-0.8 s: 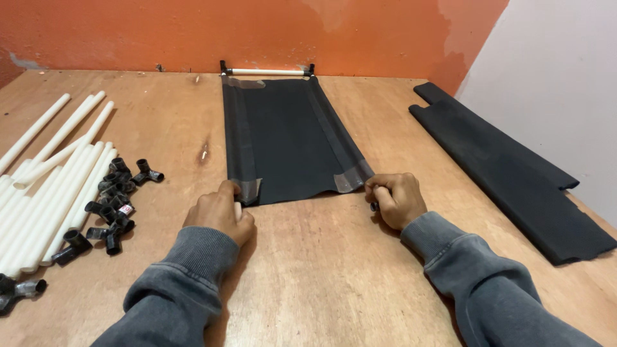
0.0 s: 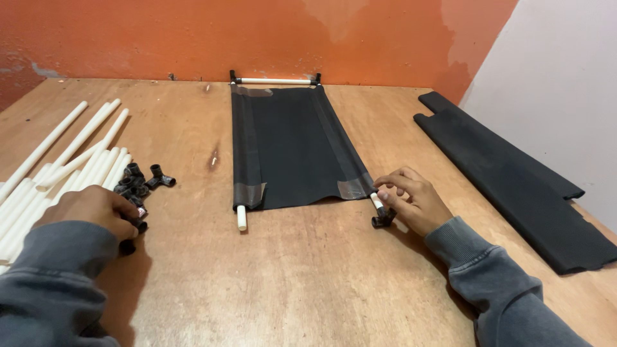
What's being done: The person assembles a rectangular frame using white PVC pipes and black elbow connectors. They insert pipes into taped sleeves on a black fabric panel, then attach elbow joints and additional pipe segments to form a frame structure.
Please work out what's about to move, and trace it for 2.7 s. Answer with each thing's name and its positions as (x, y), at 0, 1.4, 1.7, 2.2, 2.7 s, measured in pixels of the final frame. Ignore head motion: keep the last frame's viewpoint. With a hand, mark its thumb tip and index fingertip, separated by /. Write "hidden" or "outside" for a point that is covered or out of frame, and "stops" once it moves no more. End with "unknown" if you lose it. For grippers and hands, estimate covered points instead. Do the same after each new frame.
black three-way elbow connector: (127, 242) (281, 231) (287, 232) (285, 244) (275, 242)
left hand: (133, 231)/(133, 214) (249, 211)/(249, 209) (244, 215)/(241, 211) (246, 214)/(236, 202) (247, 216)/(231, 197)
right hand: (379, 192)/(376, 186) (286, 228)/(274, 215) (287, 227)/(277, 217) (292, 229)/(288, 223) (273, 255)/(264, 237)

